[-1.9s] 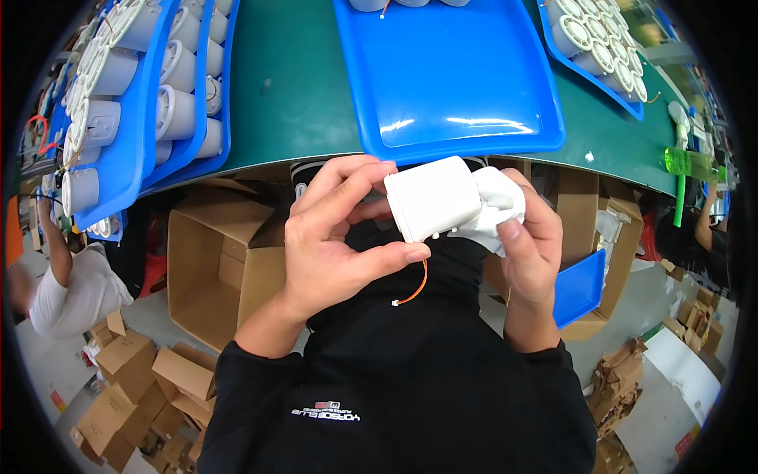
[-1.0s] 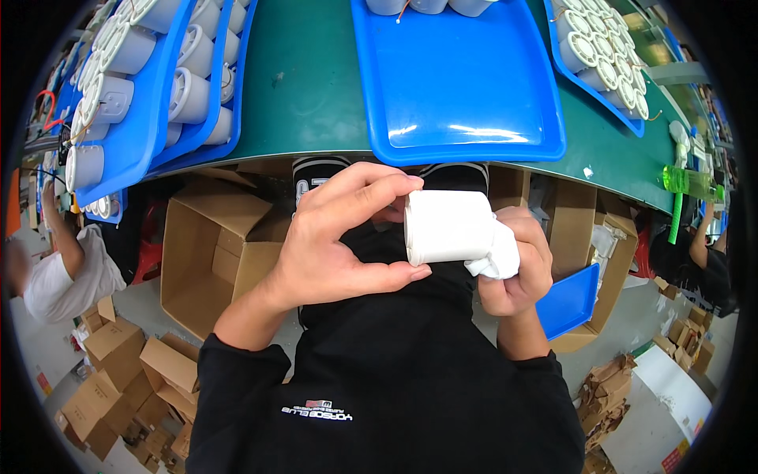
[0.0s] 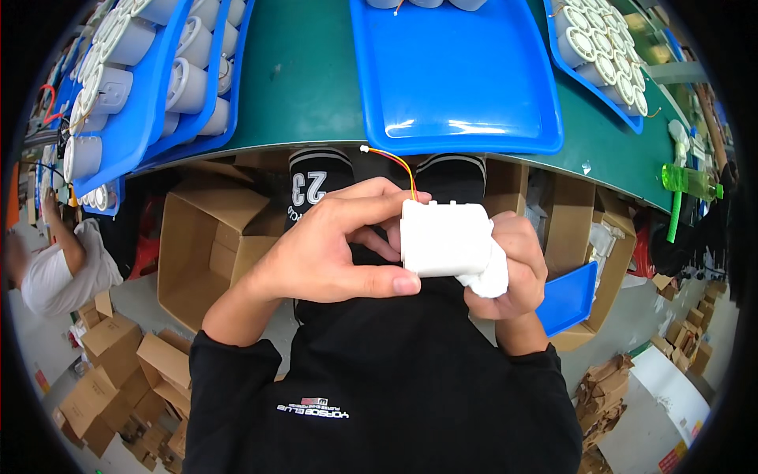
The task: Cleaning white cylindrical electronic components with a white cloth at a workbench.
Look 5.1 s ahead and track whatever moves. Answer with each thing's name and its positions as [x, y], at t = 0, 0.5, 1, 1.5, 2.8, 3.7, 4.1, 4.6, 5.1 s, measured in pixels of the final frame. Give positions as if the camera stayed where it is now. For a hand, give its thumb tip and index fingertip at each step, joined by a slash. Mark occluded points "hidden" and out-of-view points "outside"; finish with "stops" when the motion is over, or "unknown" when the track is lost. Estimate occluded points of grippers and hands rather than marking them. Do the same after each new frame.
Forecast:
white cleaning cloth: [490, 270] [492, 249] [509, 244] [552, 229] [552, 160] [581, 195] [520, 174] [479, 194] [485, 124]
white cylindrical component with wire: [445, 239] [446, 222] [464, 221] [510, 204] [526, 184] outside stops
white cylindrical component with wire: [83, 158] [83, 158] [83, 158] [83, 158] [83, 158] [83, 158] [83, 158] [85, 145] [393, 200]
left hand: [412, 292]/[423, 204] [422, 251]/[421, 193] [425, 255]/[434, 175] [450, 222]/[495, 176] [475, 205]/[514, 153] outside [70, 129]/[65, 106] [93, 148]/[77, 115] [351, 250]/[369, 136]
right hand: [453, 269]/[478, 256] [465, 257]/[477, 236] [480, 252]/[495, 229] [521, 244]/[540, 229] [537, 190]/[554, 178] [582, 200]/[580, 186] [529, 175]/[524, 163] [479, 197]/[475, 180] [478, 176]/[502, 134]

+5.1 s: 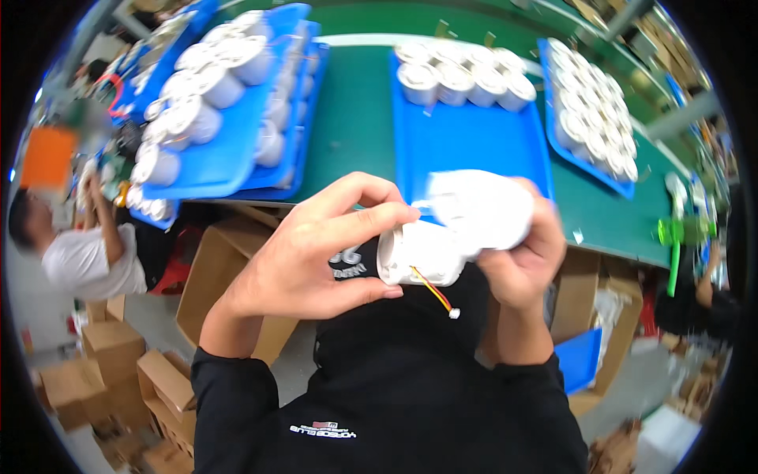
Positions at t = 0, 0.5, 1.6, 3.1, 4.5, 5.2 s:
white cleaning cloth: [482, 209] [458, 239] [477, 236] [453, 223] [429, 271] [553, 313]
white cylindrical component with wire: [420, 254] [453, 278] [457, 239] [429, 260] [438, 277] [457, 299]
left hand: [389, 285]/[411, 212] [429, 302]/[444, 244] [446, 267]/[440, 213] [386, 264]/[419, 233] [392, 286]/[406, 281] [421, 311]/[437, 317]
right hand: [476, 243]/[492, 215] [484, 249]/[452, 235] [473, 252]/[480, 228] [454, 245]/[448, 209] [439, 289]/[440, 270] [560, 314]/[565, 311]

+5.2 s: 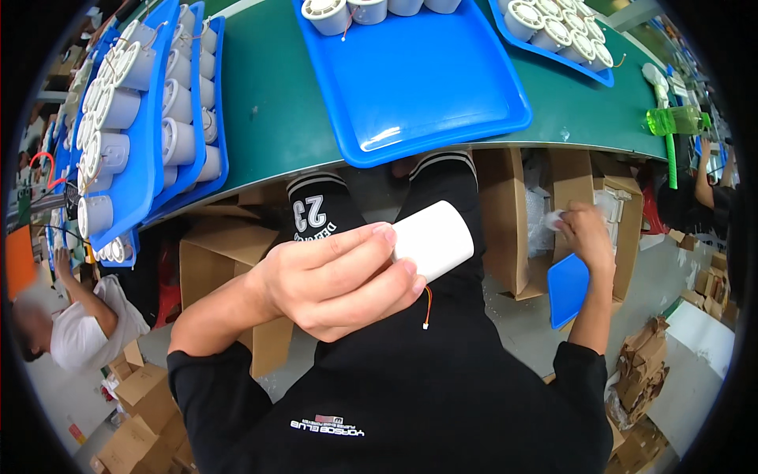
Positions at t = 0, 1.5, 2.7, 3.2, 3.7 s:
white cleaning cloth: [554, 220] [488, 172] [488, 170] [500, 167] [507, 183]
white cylindrical component with wire: [431, 242] [399, 209] [300, 73] [391, 59] [333, 42]
left hand: [392, 268]/[411, 273] [377, 236]/[356, 205] [247, 111]/[332, 73] [391, 74]/[366, 62] [335, 51]/[306, 33]
right hand: [563, 221]/[567, 216] [503, 195]/[507, 172] [511, 181]/[509, 167] [524, 176]/[519, 164] [526, 187]/[520, 180]

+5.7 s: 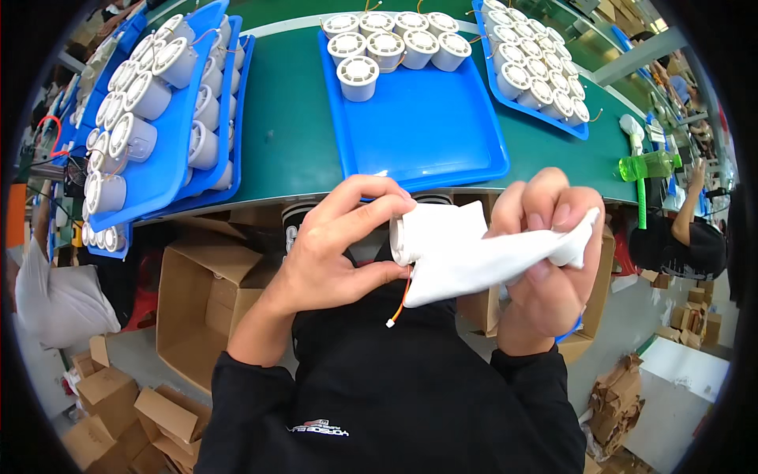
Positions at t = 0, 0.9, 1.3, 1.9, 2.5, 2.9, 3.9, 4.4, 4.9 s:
white cleaning cloth: [486, 256] [428, 255] [405, 244] [415, 253] [424, 243] [508, 211] [419, 162] [454, 161] [476, 169]
white cylindrical component with wire: [429, 235] [427, 259] [424, 256] [420, 266] [395, 216] [385, 199] [369, 177] [333, 157] [400, 211]
left hand: [404, 267]/[409, 207] [401, 280]/[408, 236] [401, 278]/[408, 235] [398, 288]/[401, 249] [386, 240]/[374, 206] [387, 237]/[359, 177] [339, 185]/[360, 167] [281, 172]/[355, 158] [370, 236]/[382, 238]
right hand: [522, 274]/[547, 228] [428, 259]/[426, 220] [420, 260]/[420, 232] [432, 212]/[398, 247] [455, 209]/[406, 244] [568, 201]/[525, 167] [416, 172]/[421, 151] [470, 157]/[461, 141] [487, 167]/[475, 156]

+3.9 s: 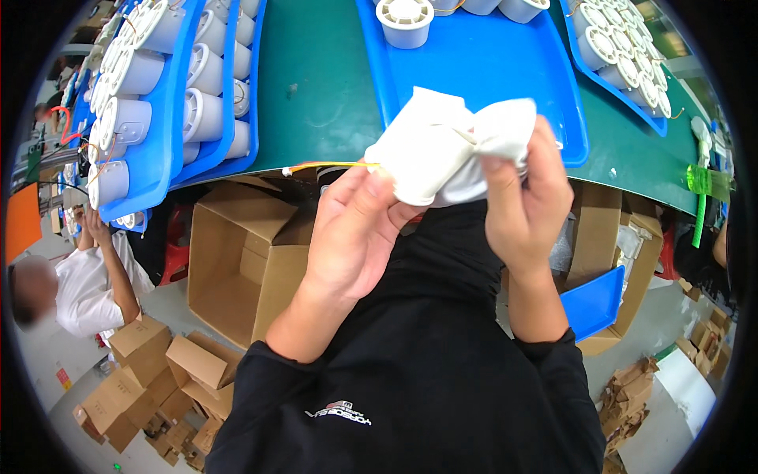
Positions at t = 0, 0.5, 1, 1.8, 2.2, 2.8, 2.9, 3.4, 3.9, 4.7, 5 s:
white cleaning cloth: [486, 142] [530, 144] [555, 157] [577, 189] [455, 244] [543, 194] [546, 194] [547, 198] [549, 223] [492, 211] [463, 213]
white cylindrical component with wire: [417, 154] [368, 123] [456, 211] [452, 250] [451, 264] [294, 59] [281, 59] [278, 65] [457, 27] [460, 19] [460, 19]
white cylindrical component with wire: [109, 182] [109, 182] [109, 182] [109, 182] [109, 182] [109, 182] [109, 182] [109, 182] [109, 182] [124, 167] [115, 176]
left hand: [374, 171]/[406, 137] [298, 147]/[399, 126] [412, 239]/[428, 257] [405, 248]/[443, 304] [406, 238]/[447, 299] [239, 112]/[315, 56] [234, 111]/[318, 56] [235, 115]/[330, 52] [457, 43]/[456, 11] [130, 176]/[111, 147] [120, 193]/[107, 132]
right hand: [481, 156]/[490, 128] [551, 144]/[541, 119] [569, 160]/[554, 140] [591, 199]/[583, 164] [480, 268]/[478, 246] [565, 195]/[542, 180] [568, 198]/[545, 186] [570, 199]/[546, 190] [570, 234]/[546, 218] [521, 209]/[501, 199] [495, 206]/[472, 193]

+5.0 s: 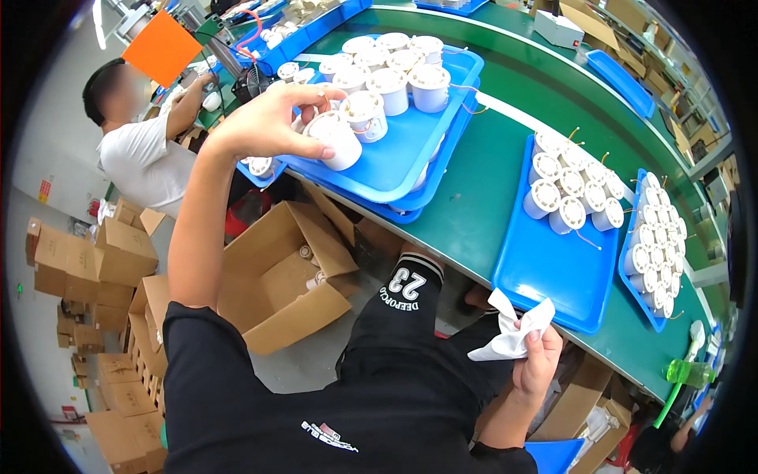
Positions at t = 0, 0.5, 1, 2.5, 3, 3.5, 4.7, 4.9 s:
white cleaning cloth: [514, 331] [509, 330] [541, 323] [559, 258] [548, 307] [562, 315] [605, 326] [601, 326]
white cylindrical component with wire: [334, 141] [352, 151] [395, 127] [542, 280] [536, 307] [538, 312] [538, 282] [540, 283]
left hand: [327, 155]/[341, 103] [333, 170]/[369, 127] [361, 158]/[396, 91] [502, 285]/[551, 249] [515, 317]/[533, 278] [529, 333]/[537, 296] [519, 281]/[532, 282] [529, 295]/[536, 281]
right hand: [535, 333]/[524, 321] [526, 330]/[515, 323] [557, 335]/[552, 316] [531, 253]/[582, 231] [545, 311]/[568, 278] [561, 324]/[570, 270] [614, 325]/[611, 318] [608, 326]/[608, 320]

